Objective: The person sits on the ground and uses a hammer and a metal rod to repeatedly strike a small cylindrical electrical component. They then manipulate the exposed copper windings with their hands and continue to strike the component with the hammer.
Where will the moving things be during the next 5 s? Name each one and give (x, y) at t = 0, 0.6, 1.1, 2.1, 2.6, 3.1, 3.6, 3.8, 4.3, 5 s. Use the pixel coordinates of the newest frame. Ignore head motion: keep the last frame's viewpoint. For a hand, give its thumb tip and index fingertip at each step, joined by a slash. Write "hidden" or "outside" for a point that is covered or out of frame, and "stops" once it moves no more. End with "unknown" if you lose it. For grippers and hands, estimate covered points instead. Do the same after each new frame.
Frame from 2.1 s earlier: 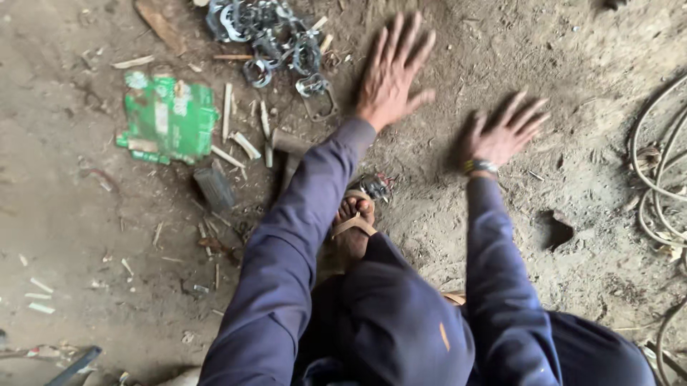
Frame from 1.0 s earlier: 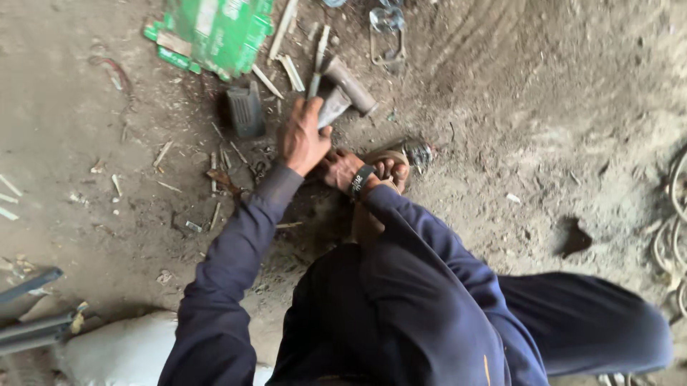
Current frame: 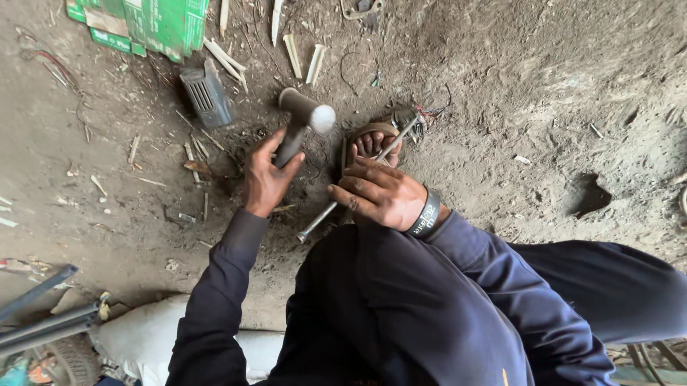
short metal sledge hammer: (301, 122) (280, 139) (242, 243) (282, 255) (273, 276) (280, 264) (267, 94) (291, 51) (299, 61) (299, 61)
long thin metal rod: (360, 178) (369, 183) (377, 172) (386, 186) (382, 183) (408, 162) (647, 120) outside (664, 154) (573, 121)
small cylindrical motor with copper windings: (409, 124) (409, 124) (409, 124) (409, 124) (409, 124) (409, 124) (409, 124) (409, 124) (427, 96) (398, 121)
left hand: (302, 155)/(288, 125) (284, 175)/(269, 147) (282, 259)/(277, 244) (299, 241)/(299, 232) (291, 270)/(288, 259) (286, 256)/(288, 247) (282, 110)/(265, 101) (324, 92)/(301, 78) (426, 105)/(423, 73) (398, 121)/(383, 101)
right hand: (355, 205)/(331, 186) (369, 201)/(346, 191) (383, 179)/(360, 165) (395, 183)/(381, 169) (386, 179)/(378, 169) (408, 174)/(398, 161) (612, 114)/(612, 107) (671, 122)/(667, 129) (622, 139)/(625, 139) (534, 120)/(536, 119)

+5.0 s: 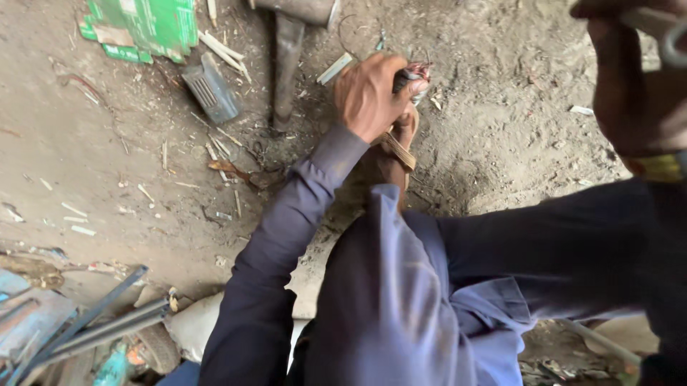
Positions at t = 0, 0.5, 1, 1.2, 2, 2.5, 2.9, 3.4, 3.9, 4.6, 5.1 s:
short metal sledge hammer: (290, 34) (295, 35) (294, 33) (294, 34) (295, 41) (297, 53) (268, 213) (252, 218) (317, 236) (294, 314) (318, 287)
long thin metal rod: (642, 21) (425, 140) (385, 153) (381, 160) (379, 162) (365, 158) (366, 160) (356, 150) (378, 142) (398, 158) (397, 152)
left hand: (416, 84)/(396, 63) (306, 79)/(272, 65) (301, 80)/(275, 65) (301, 80)/(275, 63) (303, 78)/(273, 55) (304, 104)/(284, 89) (291, 226)/(291, 226) (277, 224)/(281, 216) (333, 249)/(328, 240) (351, 157)/(339, 140) (416, 115)/(398, 96)
right hand: (580, 35)/(582, 33) (405, 142)/(398, 125) (370, 222)/(333, 207) (366, 231)/(330, 218) (364, 227)/(316, 206) (340, 208)/(308, 193) (358, 190)/(314, 182) (346, 174)/(308, 163) (361, 157)/(350, 153) (390, 171)/(387, 158) (397, 172)/(388, 164)

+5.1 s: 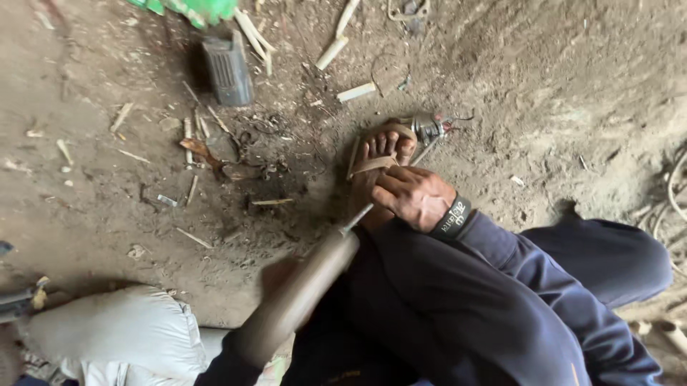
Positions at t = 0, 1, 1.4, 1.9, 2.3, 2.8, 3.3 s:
short metal sledge hammer: (297, 295) (301, 162) (294, 95) (265, 93) stops
long thin metal rod: (393, 182) (542, 181) (485, 151) (516, 148) (558, 193) (505, 198) (378, 200)
small cylindrical motor with copper windings: (426, 129) (449, 138) (451, 141) (437, 128) (429, 120) (426, 130) (426, 130)
dark grey vented casing: (228, 70) (228, 70) (226, 66) (110, 121) (55, 67) hidden hidden
left hand: (410, 154)/(398, 133) (317, 176)/(303, 160) (302, 109)/(294, 108) (441, 126)/(469, 117) (418, 121)/(417, 97) (381, 127)/(371, 102) (281, 146)/(255, 129)
right hand: (389, 199)/(383, 191) (553, 178)/(525, 172) (471, 152)/(464, 144) (508, 149)/(504, 135) (537, 182)/(538, 186) (488, 183)/(486, 188) (375, 230)/(349, 208)

